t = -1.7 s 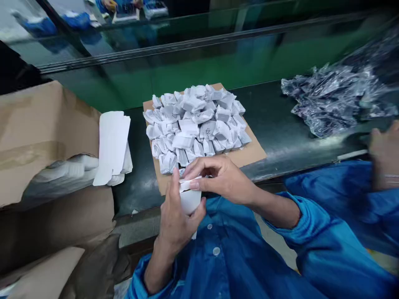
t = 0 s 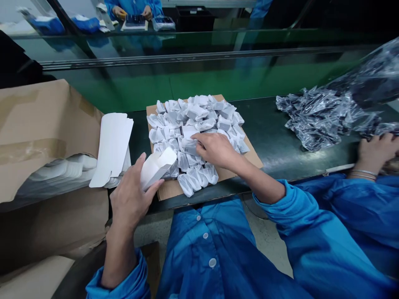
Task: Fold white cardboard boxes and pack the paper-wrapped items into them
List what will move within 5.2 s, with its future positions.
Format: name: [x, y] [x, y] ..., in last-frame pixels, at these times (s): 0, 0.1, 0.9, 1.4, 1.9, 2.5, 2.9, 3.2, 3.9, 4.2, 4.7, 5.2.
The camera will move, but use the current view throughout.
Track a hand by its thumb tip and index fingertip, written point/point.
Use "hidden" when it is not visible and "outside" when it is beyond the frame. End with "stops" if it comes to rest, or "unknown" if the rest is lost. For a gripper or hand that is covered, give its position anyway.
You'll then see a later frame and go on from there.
white cardboard box: [152, 169] [153, 170] [151, 179] [144, 208] [134, 206] [136, 209] [146, 212] [140, 216] [254, 170] [299, 152] [299, 152] hidden
white cardboard box: [112, 149] [112, 149] [112, 149] [112, 149] [112, 149] [112, 149] [112, 149] [112, 149] [111, 142] [113, 139] [194, 191] [204, 195]
paper-wrapped item: hidden hidden [198, 142] [191, 176] [179, 175] [182, 179] [189, 191] [181, 196] hidden hidden hidden hidden
left hand: [159, 179]/[142, 154] [158, 180]/[147, 156] [158, 188]/[170, 175] [163, 197]/[189, 190] [163, 192]/[185, 187] [167, 194]/[175, 187] [169, 203]/[176, 197] [169, 199]/[172, 186] [117, 153]/[116, 152] [117, 153]/[114, 147] [158, 200]/[150, 174] [169, 199]/[174, 189]
right hand: [199, 144]/[193, 141] [194, 145]/[192, 140] [200, 137]/[207, 135] [195, 176]/[194, 172] [176, 178]/[180, 166] [183, 186]/[176, 166] [186, 203]/[187, 181] [182, 206]/[173, 194] unknown

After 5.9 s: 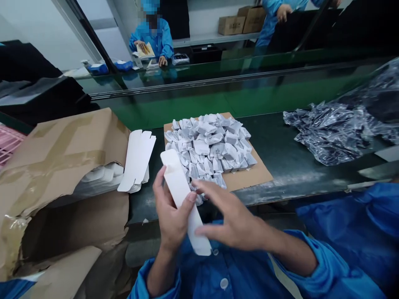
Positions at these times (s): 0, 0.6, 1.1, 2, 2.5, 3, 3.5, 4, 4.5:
white cardboard box: [185, 202] [194, 212] [193, 211] [170, 195] [181, 169] [179, 172] [172, 171] [165, 197] [161, 202]
paper-wrapped item: hidden hidden hidden hidden [220, 182] [228, 179] [229, 180] [211, 187] [197, 180]
left hand: [196, 191]/[166, 170] [199, 203]/[191, 184] [201, 210]/[176, 178] [185, 213]/[174, 185] [189, 176]/[181, 155] [194, 174]/[199, 162] [173, 181]/[185, 174] [184, 201]/[201, 196] [183, 196]/[198, 192]
right hand: [191, 219]/[189, 179] [193, 176]/[194, 177] [191, 196]/[188, 194] [198, 216]/[191, 199] [221, 190]/[220, 176] [227, 192]/[225, 178] [230, 182]/[229, 177] [212, 194]/[208, 185] [192, 185]/[195, 171]

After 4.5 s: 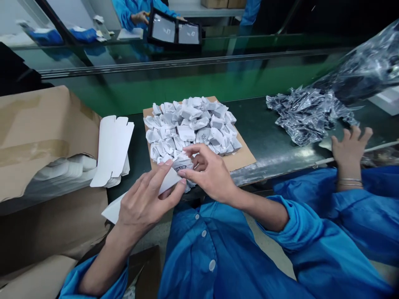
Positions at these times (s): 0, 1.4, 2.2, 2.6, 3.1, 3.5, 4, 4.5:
white cardboard box: [142, 194] [267, 139] [258, 145] [258, 145] hidden hidden hidden hidden
white cardboard box: [113, 150] [109, 142] [188, 197] [188, 188] [192, 191] [194, 156] [178, 207] [184, 216]
left hand: [168, 185]/[184, 179] [122, 158]/[117, 152] [154, 196]/[150, 182] [155, 189]/[156, 185] [155, 195]/[157, 196] [135, 223]/[109, 183] [184, 199]/[169, 179] [189, 206]/[174, 187]
right hand: [177, 172]/[181, 158] [272, 113]/[273, 118] [197, 204]/[190, 191] [196, 197]/[185, 173] [202, 195]/[188, 179] [200, 181]/[206, 155] [185, 194]/[175, 179] [178, 196]/[177, 189]

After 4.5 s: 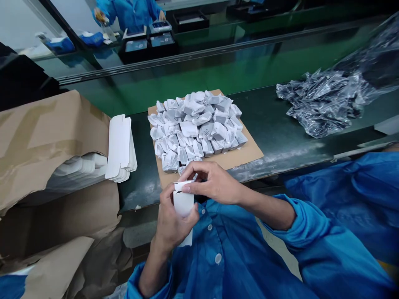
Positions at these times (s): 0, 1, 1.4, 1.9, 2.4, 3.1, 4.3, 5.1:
white cardboard box: [184, 209] [185, 222] [171, 205] [158, 162] [165, 154] [153, 182] [277, 135] [310, 126]
white cardboard box: [118, 147] [118, 147] [118, 147] [118, 147] [118, 147] [118, 147] [121, 144] [156, 138]
paper-wrapped item: [199, 168] [199, 168] [199, 168] [205, 165] [223, 170] [193, 164] hidden hidden
left hand: [192, 201]/[177, 182] [193, 216]/[171, 194] [185, 211]/[182, 191] [168, 171]/[148, 149] [173, 161]/[160, 141] [160, 187]/[184, 177] [131, 163]/[121, 154] [185, 192]/[179, 180]
right hand: [179, 191]/[179, 184] [191, 233]/[186, 198] [193, 224]/[183, 201] [208, 169]/[203, 156] [226, 178]/[223, 168] [202, 166]/[191, 160] [281, 107]/[276, 106] [156, 151]/[155, 144]

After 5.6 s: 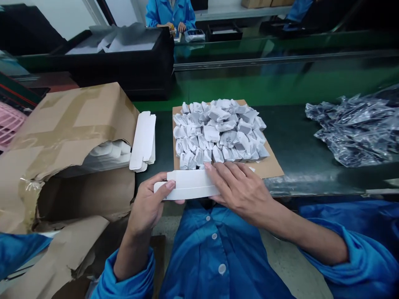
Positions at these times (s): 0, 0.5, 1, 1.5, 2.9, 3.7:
white cardboard box: [203, 184] [212, 184] [193, 184] [197, 195] [180, 195] [181, 153]
paper-wrapped item: [208, 176] [208, 176] [208, 176] [208, 176] [208, 176] [221, 177]
left hand: [174, 179]/[179, 176] [172, 178]/[177, 169] [202, 180]/[180, 157] [201, 191]/[195, 175] [183, 207]/[169, 181] [190, 160]/[180, 138]
right hand: [212, 193]/[206, 163] [222, 183]/[215, 169] [202, 196]/[199, 161] [205, 160]/[204, 165] [190, 226]/[182, 196] [232, 188]/[227, 177]

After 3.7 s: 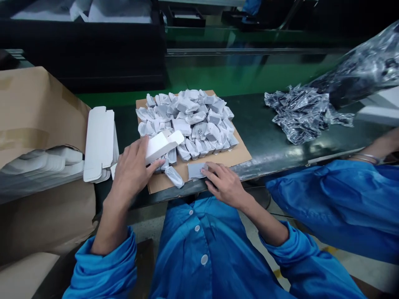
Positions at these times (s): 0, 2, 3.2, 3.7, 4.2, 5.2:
white cardboard box: [99, 143] [99, 143] [99, 138] [156, 127] [156, 164] [187, 182]
left hand: [162, 158]/[148, 134] [128, 160]/[103, 140] [110, 153]/[111, 147] [150, 174]/[148, 159] [148, 162]/[144, 159] [159, 189]/[163, 181]

